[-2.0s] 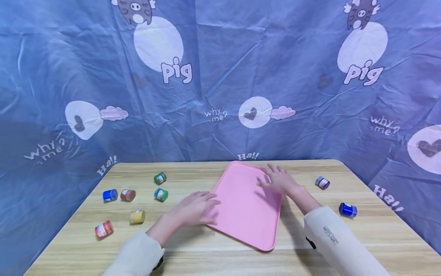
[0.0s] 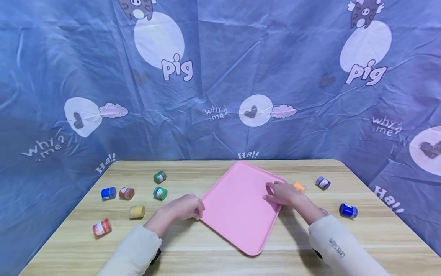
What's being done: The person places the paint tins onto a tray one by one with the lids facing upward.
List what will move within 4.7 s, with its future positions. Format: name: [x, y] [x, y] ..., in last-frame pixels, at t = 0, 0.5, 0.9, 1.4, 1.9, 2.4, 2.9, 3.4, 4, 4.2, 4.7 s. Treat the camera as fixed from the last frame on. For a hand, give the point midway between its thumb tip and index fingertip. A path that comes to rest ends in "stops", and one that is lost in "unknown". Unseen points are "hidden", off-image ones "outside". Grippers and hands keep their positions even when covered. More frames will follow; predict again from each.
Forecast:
pink tray: [243, 203] [241, 201] [241, 203] [239, 203] [240, 204] [240, 202] [240, 201] [239, 202] [236, 202] [237, 201] [233, 200]
left hand: [203, 221] [195, 208] [203, 202] [205, 215] [208, 222] [203, 217] [201, 212] [197, 211] [192, 209] [194, 213] [189, 208]
right hand: [271, 194] [270, 199] [273, 196] [283, 184] [283, 185] [286, 189] [288, 193] [289, 197] [286, 197] [285, 195] [285, 199]

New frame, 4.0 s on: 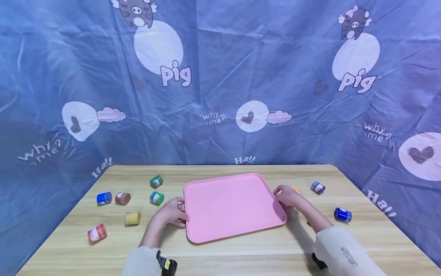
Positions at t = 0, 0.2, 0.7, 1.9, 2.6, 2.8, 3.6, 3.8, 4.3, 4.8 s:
dark red paint tin: [318, 217] [318, 217] [318, 217] [318, 217] [316, 220] [313, 218] [311, 214] [309, 219] [309, 219] [307, 214]
right hand: [282, 200] [281, 198] [281, 203] [298, 192] [322, 225] [318, 223] [314, 220] [312, 214] [316, 218] [312, 218]

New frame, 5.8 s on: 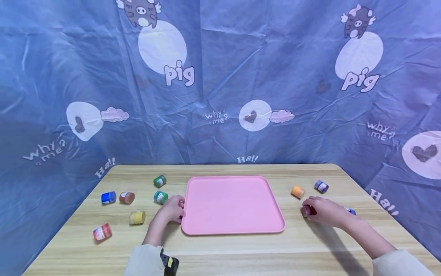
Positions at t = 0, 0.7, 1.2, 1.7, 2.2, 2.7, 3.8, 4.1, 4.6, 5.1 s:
dark red paint tin: [308, 211] [295, 197] [283, 185] [270, 179] [263, 178] [260, 180] stops
right hand: [312, 216] [299, 202] [285, 190] [273, 182] [265, 179] [264, 180] [265, 180] [270, 175] [292, 183] [303, 194]

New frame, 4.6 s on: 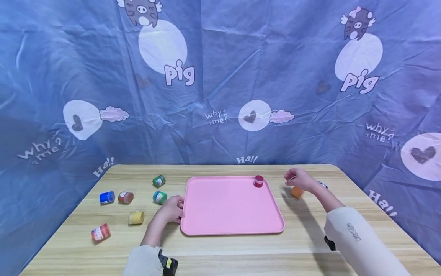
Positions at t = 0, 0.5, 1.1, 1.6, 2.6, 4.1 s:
orange paint tin: [297, 192] [297, 192] [297, 193] [295, 195] [294, 192] [270, 182]
right hand: [292, 183] [302, 195] [303, 193] [300, 196] [302, 196] [275, 185]

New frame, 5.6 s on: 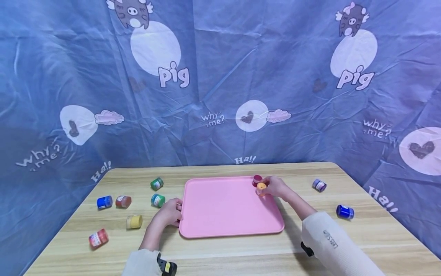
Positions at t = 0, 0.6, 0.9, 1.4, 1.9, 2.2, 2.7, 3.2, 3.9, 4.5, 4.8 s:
purple paint tin: [319, 186] [319, 186] [319, 186] [319, 186] [317, 184] [317, 183] [316, 185] [316, 185] [309, 183] [297, 184] [291, 185]
right hand: [266, 192] [267, 192] [279, 184] [311, 177] [325, 182] [325, 185] [324, 186] [324, 188] [314, 187] [301, 185] [296, 188]

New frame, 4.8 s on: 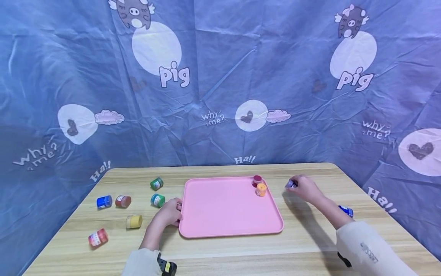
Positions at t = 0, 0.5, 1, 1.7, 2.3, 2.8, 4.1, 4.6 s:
purple paint tin: [291, 185] [281, 187] [273, 189] [269, 197] [267, 200] stops
right hand: [295, 188] [285, 189] [278, 191] [272, 199] [271, 203] [271, 203] [334, 201] unknown

